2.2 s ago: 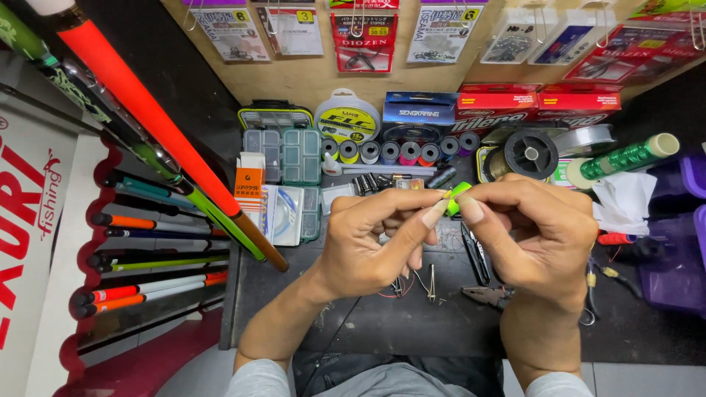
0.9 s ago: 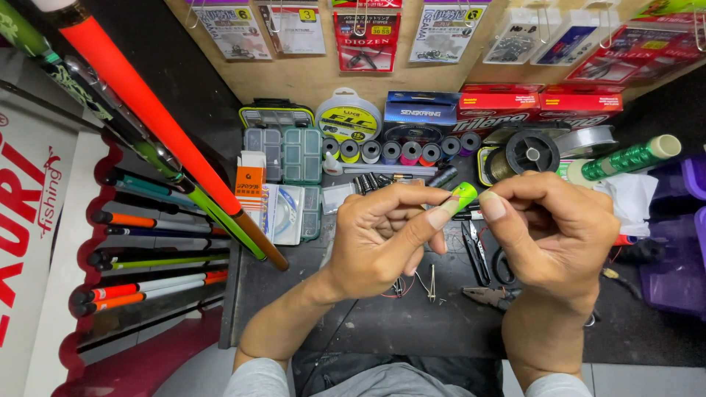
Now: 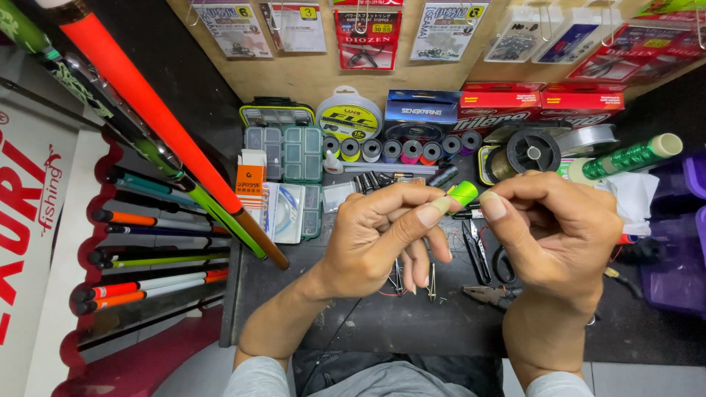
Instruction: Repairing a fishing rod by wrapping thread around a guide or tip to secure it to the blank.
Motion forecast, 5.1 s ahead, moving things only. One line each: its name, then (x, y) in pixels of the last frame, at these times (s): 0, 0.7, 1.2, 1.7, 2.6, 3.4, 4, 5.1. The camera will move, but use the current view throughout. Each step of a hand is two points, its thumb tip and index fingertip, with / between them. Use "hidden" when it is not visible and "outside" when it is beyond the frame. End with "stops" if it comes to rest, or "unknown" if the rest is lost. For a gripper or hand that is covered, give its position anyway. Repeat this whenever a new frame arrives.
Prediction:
thin black fishing rod tip section: (355, 305) (354, 305) (355, 304) (355, 305) (357, 306) (358, 308) (339, 321) (334, 353)
left hand: (433, 215)/(457, 208) (427, 209)/(456, 215) (437, 214)/(440, 206) (427, 209)/(455, 217) (435, 209)/(461, 204) (450, 220)/(455, 194) (452, 233)/(442, 208) (436, 243)/(431, 232)
right hand: (488, 194)/(494, 200) (492, 192)/(498, 200) (496, 191)/(501, 199) (494, 191)/(502, 200) (487, 193)/(492, 202) (485, 197)/(483, 200) (463, 217)/(461, 215) (414, 290)/(431, 290)

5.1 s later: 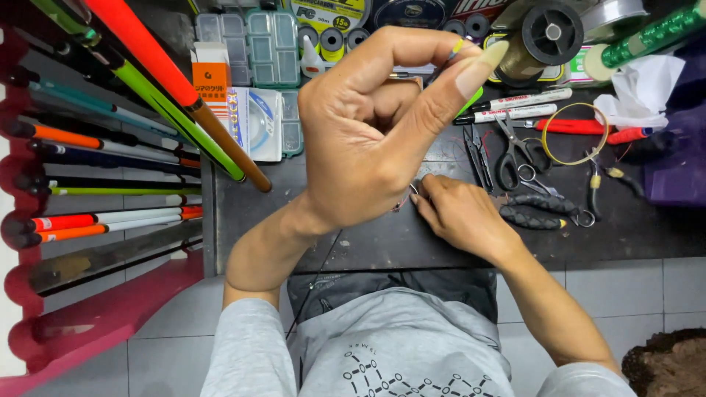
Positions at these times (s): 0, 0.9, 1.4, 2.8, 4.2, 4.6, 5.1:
thin black fishing rod tip section: (334, 243) (312, 241) (312, 236) (314, 232) (316, 236) (326, 225) (331, 215)
silver nail clipper: hidden (561, 8) (528, 29) (510, 46) (429, 195) stops
left hand: (476, 71)/(466, 60) (449, 43)/(444, 34) (450, 47)/(446, 27) (454, 47)/(448, 30) (460, 57)/(456, 49) (460, 50)/(456, 37) (459, 48)/(454, 25)
right hand: (414, 199)/(433, 198) (546, 57)/outside (512, 68)/(621, 13) (507, 72)/(609, 24) (562, 18)/outside (500, 38)/(509, 58) (534, 25)/(547, 43)

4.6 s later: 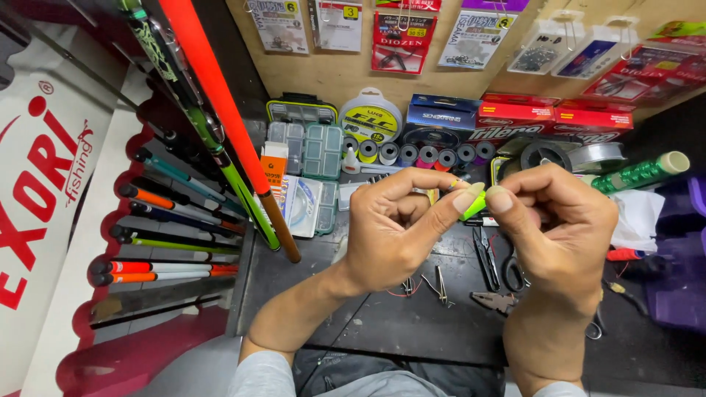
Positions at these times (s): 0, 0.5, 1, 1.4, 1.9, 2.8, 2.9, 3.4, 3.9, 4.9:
thin black fishing rod tip section: (363, 302) (370, 296) (379, 292) (383, 294) (389, 289) (389, 282) (385, 284) (382, 286) (369, 284) hidden
left hand: (464, 200)/(462, 190) (463, 201)/(460, 187) (460, 191)/(481, 196) (477, 203)/(475, 188) (474, 194)/(495, 197) (485, 195)/(485, 176) (480, 192)/(482, 174) (476, 192)/(481, 167) (462, 184)/(468, 156) (449, 193)/(449, 175)
right hand: (492, 190)/(500, 200) (516, 183)/(526, 193) (524, 182)/(534, 194) (524, 182)/(533, 195) (518, 181)/(528, 194) (518, 173)/(515, 172) (513, 174)/(508, 172) (509, 177)/(502, 172) (510, 172)/(493, 160) (572, 215)/(555, 183)

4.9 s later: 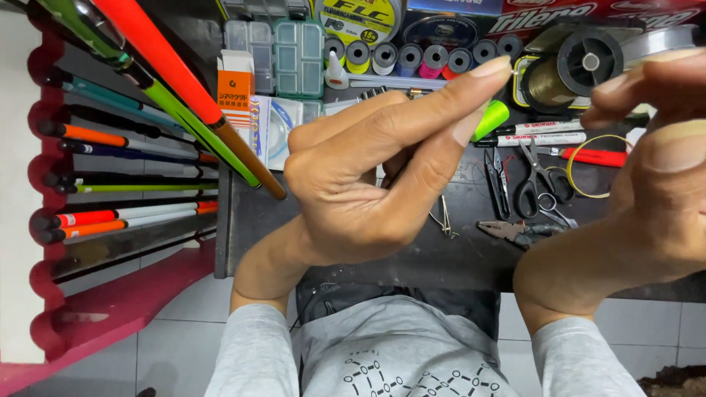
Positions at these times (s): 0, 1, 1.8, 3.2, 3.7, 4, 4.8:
thin black fishing rod tip section: hidden hidden hidden (330, 294) (349, 279) (352, 275) (366, 266)
short red cord loop: hidden hidden hidden (574, 164) (606, 128) (644, 109) (704, 83)
left hand: (472, 108)/(478, 75) (464, 125)/(469, 91) (457, 143)/(466, 104) (587, 236)/(554, 99) (506, 120)/(559, 94) (505, 121)/(559, 94) (520, 131)/(566, 105)
right hand: (672, 136)/(639, 83) (428, 207)/(429, 201) (444, 198)/(441, 199) (557, 138)/(673, 162) (567, 129)/(667, 159) (579, 110)/(669, 143) (628, 76)/(690, 133)

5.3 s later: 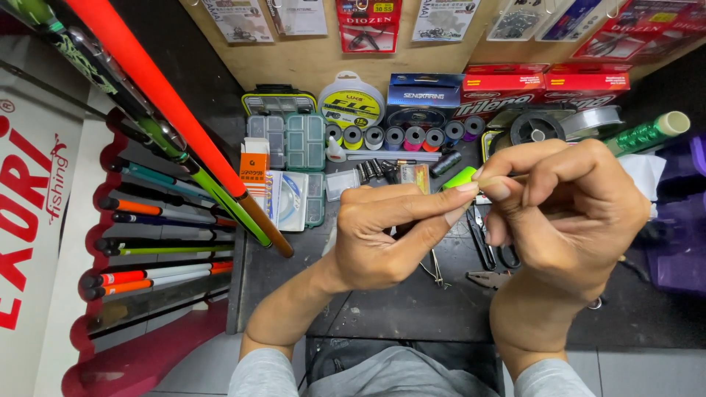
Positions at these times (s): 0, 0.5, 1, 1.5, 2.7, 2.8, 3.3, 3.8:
thin black fishing rod tip section: (347, 298) (344, 299) (338, 298) (337, 297) (358, 294) (360, 294) (363, 293) (356, 286)
short red cord loop: (478, 189) (443, 160) (437, 153) (430, 160) (452, 161) (453, 160) (451, 157) (441, 149)
left hand: (454, 209)/(465, 189) (440, 192)/(442, 167) (428, 181)/(424, 156) (426, 190)/(422, 151) (426, 188)/(459, 192) (428, 187)/(463, 192) (443, 189)/(443, 173) (421, 181)/(434, 168)
right hand: (495, 171)/(538, 200) (508, 197)/(459, 137) (462, 203)/(454, 187) (466, 178)/(456, 178) (481, 173)/(475, 166) (483, 173)/(475, 167) (479, 173)/(477, 166) (482, 165)/(487, 167)

